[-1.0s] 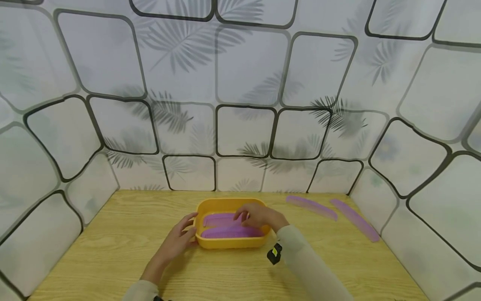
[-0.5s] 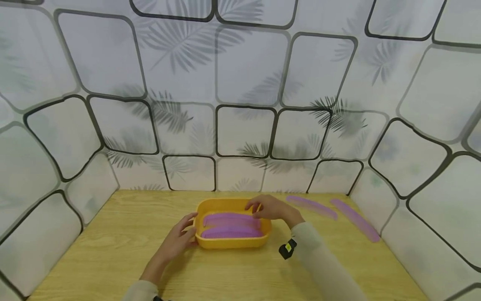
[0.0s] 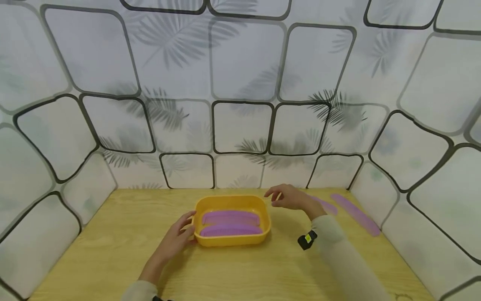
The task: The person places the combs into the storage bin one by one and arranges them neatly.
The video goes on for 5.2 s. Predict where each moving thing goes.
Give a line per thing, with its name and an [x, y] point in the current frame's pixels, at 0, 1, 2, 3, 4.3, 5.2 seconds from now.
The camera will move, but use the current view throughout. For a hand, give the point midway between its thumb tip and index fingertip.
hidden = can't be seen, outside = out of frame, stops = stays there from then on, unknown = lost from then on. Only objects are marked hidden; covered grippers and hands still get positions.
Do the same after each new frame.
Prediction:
purple plastic comb: [319, 202] [310, 200] [312, 201] [310, 202] [274, 196] [239, 206]
right hand: [268, 201] [304, 198] [315, 203] [313, 200] [275, 189] [243, 200]

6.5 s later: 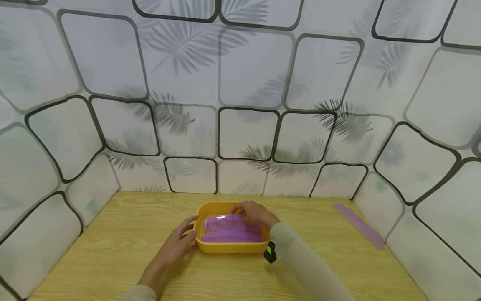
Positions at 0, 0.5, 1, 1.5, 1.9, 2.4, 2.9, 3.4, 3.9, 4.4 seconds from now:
right hand: [239, 216] [243, 216] [254, 210] [278, 208] [301, 214] [327, 216] [342, 216] [352, 219] [356, 220] [357, 223]

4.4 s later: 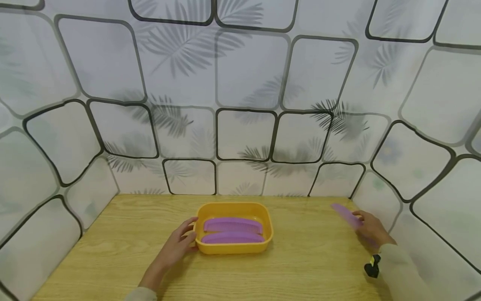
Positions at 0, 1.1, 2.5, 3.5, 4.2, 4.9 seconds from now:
purple plastic comb: [356, 223] [351, 226] [317, 216] [288, 211] [265, 213] [248, 220]
right hand: [356, 222] [351, 218] [315, 208] [288, 203] [265, 207] [247, 213]

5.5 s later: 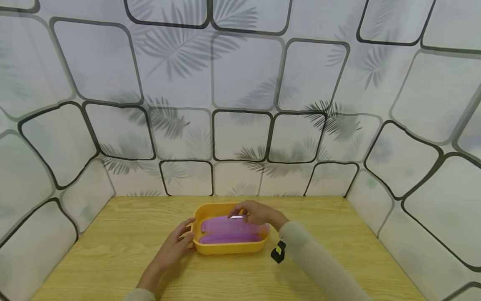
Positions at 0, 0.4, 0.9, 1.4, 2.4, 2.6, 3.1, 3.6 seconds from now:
purple plastic comb: [238, 226] [233, 230] [232, 233] [231, 235] stops
right hand: [236, 218] [234, 222] [232, 226] [233, 229] [230, 232] [231, 232] [233, 232] [235, 232]

